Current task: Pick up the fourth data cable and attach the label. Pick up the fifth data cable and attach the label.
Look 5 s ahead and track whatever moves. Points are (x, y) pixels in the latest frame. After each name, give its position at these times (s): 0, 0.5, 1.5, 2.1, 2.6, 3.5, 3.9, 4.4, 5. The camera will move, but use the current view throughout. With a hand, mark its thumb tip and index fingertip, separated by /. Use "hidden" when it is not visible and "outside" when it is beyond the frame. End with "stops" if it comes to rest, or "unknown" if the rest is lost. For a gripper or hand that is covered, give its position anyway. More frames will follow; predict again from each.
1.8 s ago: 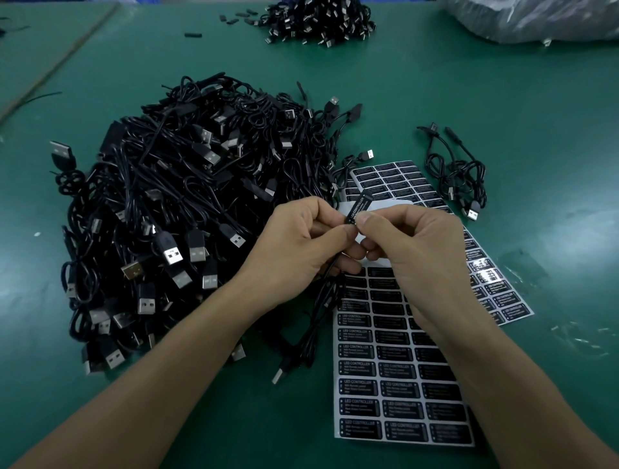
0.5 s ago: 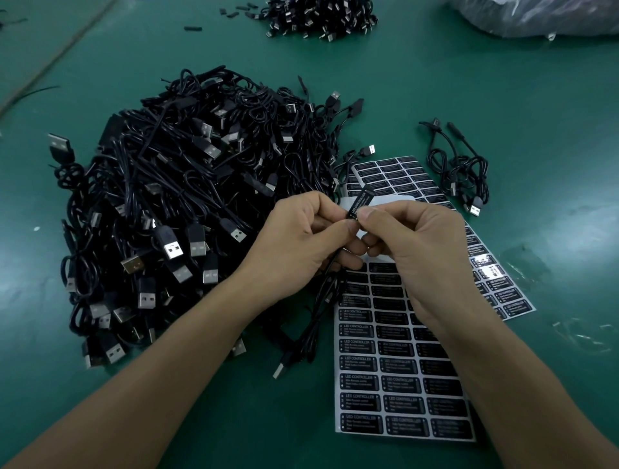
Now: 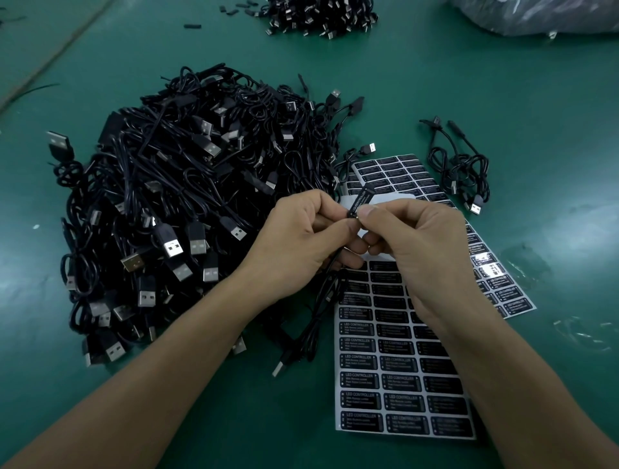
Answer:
black USB cable: (326, 291) (324, 293) (324, 297) (322, 298) (319, 303) (405, 229) (477, 163) (474, 162) (467, 158)
black sticker label: (362, 201) (362, 204) (365, 203) (371, 201) (362, 208) (277, 156) hidden hidden hidden
left hand: (358, 222)/(349, 227) (357, 222)/(347, 229) (351, 225)/(345, 228) (353, 224)/(347, 230) (360, 223)/(349, 244) (254, 130)/(288, 149) (263, 141)/(281, 153) (258, 148)/(269, 152) (261, 159)/(262, 149)
right hand: (360, 208)/(358, 223) (359, 210)/(360, 225) (353, 206)/(361, 228) (355, 202)/(362, 209) (369, 195)/(358, 229) (356, 214)/(364, 192) (459, 139)/(478, 120) (399, 134)/(401, 143) (283, 189)/(312, 186)

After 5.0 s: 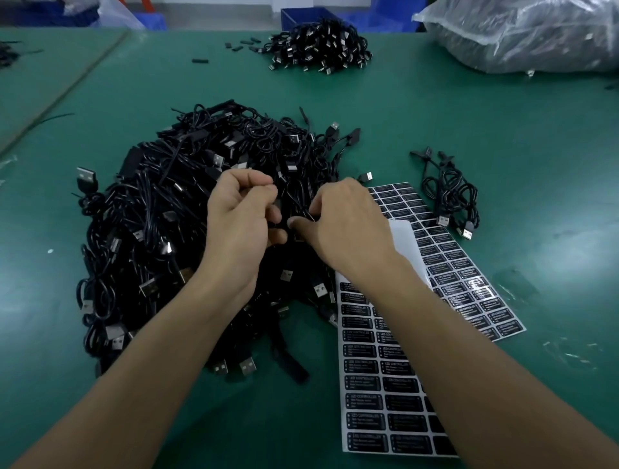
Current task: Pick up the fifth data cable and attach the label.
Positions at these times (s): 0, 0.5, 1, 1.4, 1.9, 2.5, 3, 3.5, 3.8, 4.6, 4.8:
black USB cable: hidden (300, 221) (303, 222) (261, 240) (296, 290) (286, 336) (280, 340) (279, 346) (279, 343) (281, 310) (281, 311)
black sticker label: hidden hidden hidden (353, 286) (353, 286) (353, 286) (350, 278) (349, 277) (346, 276) (336, 240) (337, 241)
sheet of black labels: (382, 329) (382, 329) (382, 329) (382, 329) (382, 329) (392, 317) (384, 314) (378, 316) (378, 316) (400, 318) (411, 307)
left hand: (269, 190)/(271, 182) (282, 196)/(274, 183) (254, 157)/(266, 177) (276, 165)/(305, 184) (339, 220)/(341, 240) (377, 285)/(337, 260) (379, 289)/(328, 257) (360, 279)/(322, 259) (349, 275)/(318, 258) (316, 230)/(287, 229) (315, 230)/(286, 230)
right hand: (288, 216)/(315, 213) (305, 209)/(315, 201) (309, 219)/(309, 239) (345, 243)/(339, 251) (404, 210)/(428, 200) (373, 279)/(382, 236) (361, 275)/(373, 238) (358, 274)/(366, 246) (359, 275)/(365, 247) (370, 283)/(390, 222) (380, 274)/(403, 196)

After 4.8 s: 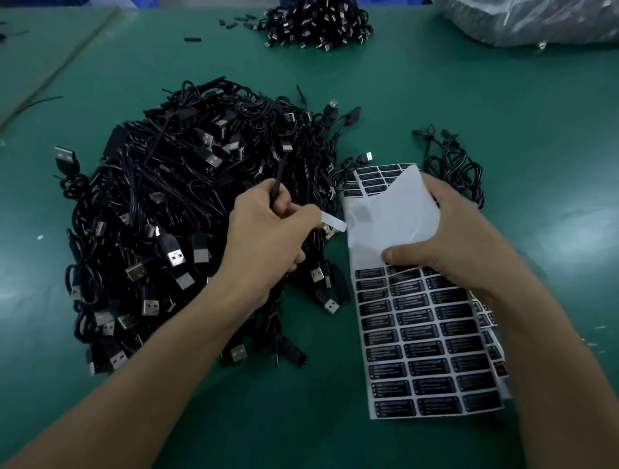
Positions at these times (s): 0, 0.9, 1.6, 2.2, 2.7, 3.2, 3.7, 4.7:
black USB cable: (276, 295) (276, 298) (276, 300) (277, 304) (280, 303) (284, 301) (280, 311) (279, 299)
black sticker label: (332, 221) (333, 223) (335, 225) (346, 221) (361, 209) (369, 206) (344, 228) (354, 204)
sheet of black labels: (411, 290) (399, 302) (391, 310) stops
left hand: (311, 211)/(279, 211) (312, 219)/(281, 212) (316, 221)/(282, 213) (340, 218)/(289, 217) (303, 182)/(310, 229) (320, 199)/(335, 212) (353, 228)/(327, 223) (335, 209)/(302, 209)
right hand: (379, 257)/(404, 175) (358, 272)/(392, 166) (357, 240)/(377, 196) (356, 214)/(350, 240) (357, 227)/(358, 221) (365, 211)/(365, 209) (346, 246)/(341, 243) (346, 214)/(351, 225)

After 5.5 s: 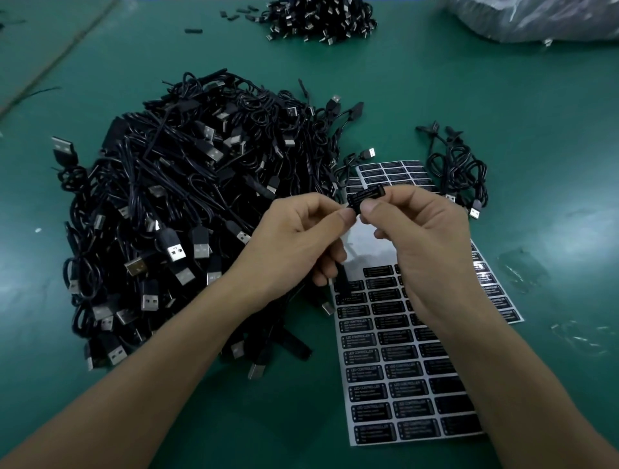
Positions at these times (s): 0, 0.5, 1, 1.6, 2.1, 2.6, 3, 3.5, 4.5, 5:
black sticker label: (368, 195) (366, 204) (362, 210) stops
left hand: (348, 213)/(353, 230) (343, 223)/(350, 221) (352, 241)/(356, 227) (352, 241)/(355, 232) (351, 243)/(354, 233) (351, 243)/(355, 235) (346, 229)/(351, 232) stops
right hand: (363, 205)/(364, 213) (361, 210)/(363, 221) (360, 219)/(364, 233) (360, 219)/(363, 232) (359, 220)/(363, 235) (359, 221)/(363, 236) (357, 221)/(362, 234) (356, 221)/(360, 229) (355, 223)/(358, 231) (351, 216)/(366, 207)

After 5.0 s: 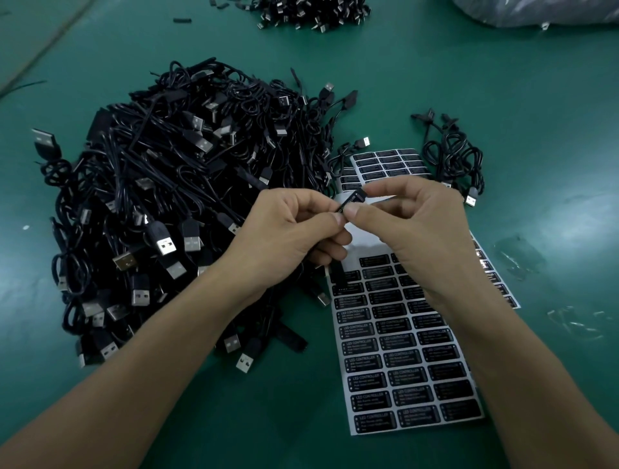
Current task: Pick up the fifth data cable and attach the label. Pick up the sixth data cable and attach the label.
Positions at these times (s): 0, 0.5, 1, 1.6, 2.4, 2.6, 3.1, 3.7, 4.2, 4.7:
black USB cable: (280, 294) (276, 300) (293, 252) (468, 154) (463, 150) stops
black USB cable: hidden hidden hidden hidden hidden hidden (321, 169) (284, 126) (252, 214) (272, 260)
left hand: (337, 220)/(345, 226) (347, 214)/(336, 237) (298, 159)/(303, 175) (249, 123)/(270, 147) (230, 132)/(252, 146) (232, 132)/(255, 147) (231, 133)/(253, 146) (227, 116)/(276, 145) (244, 122)/(286, 133) (312, 155)/(301, 218)
right hand: (345, 206)/(360, 196) (354, 194)/(346, 219) (275, 272)/(289, 271) (459, 137)/(463, 132) (293, 167)/(315, 173) (270, 200)/(302, 203) (303, 174)/(323, 163) (300, 125)/(280, 130) (309, 269)/(307, 278) (384, 203)/(400, 190)

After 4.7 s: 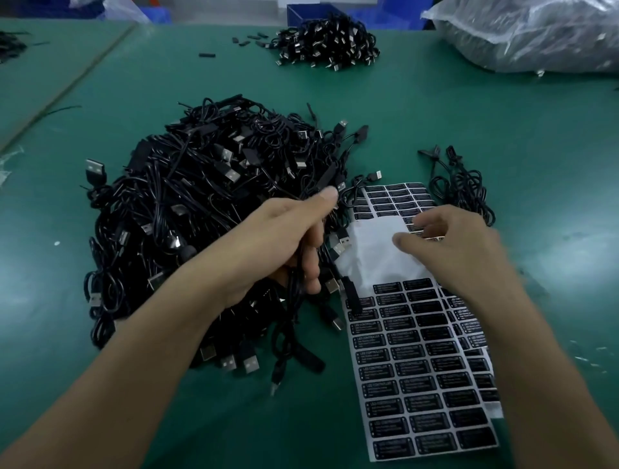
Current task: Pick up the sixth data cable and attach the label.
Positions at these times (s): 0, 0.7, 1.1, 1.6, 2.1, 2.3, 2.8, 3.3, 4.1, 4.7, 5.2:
black USB cable: (294, 285) (285, 293) (288, 301) (288, 303) (290, 308) (289, 307) (288, 306) (287, 300) (277, 320) (266, 343) (264, 352)
black sticker label: (388, 287) (388, 287) (388, 287) (364, 241) (362, 246) (362, 247) (399, 224) (428, 225) (416, 262) (422, 277) (422, 283)
sheet of black labels: (401, 324) (422, 306) (389, 270) (372, 278) (374, 295) (372, 295) (371, 278) (408, 267) (410, 305) (407, 302) (406, 312)
left hand: (334, 191)/(322, 247) (320, 188)/(314, 221) (360, 225)/(315, 229) (349, 244)/(309, 223) (361, 249)/(318, 226) (359, 248)/(314, 222) (349, 242)/(302, 221) (337, 227)/(300, 222) (342, 216)/(312, 246) (357, 292)/(355, 265) (362, 285)/(353, 275)
right hand: (394, 234)/(409, 222) (403, 266)/(413, 201) (392, 235)/(404, 183) (362, 235)/(371, 250) (358, 233)/(358, 253) (360, 242)/(355, 257) (407, 226)/(402, 236) (434, 228)/(429, 235) (430, 257)/(430, 265) (434, 269)/(430, 274) (429, 271)/(430, 280)

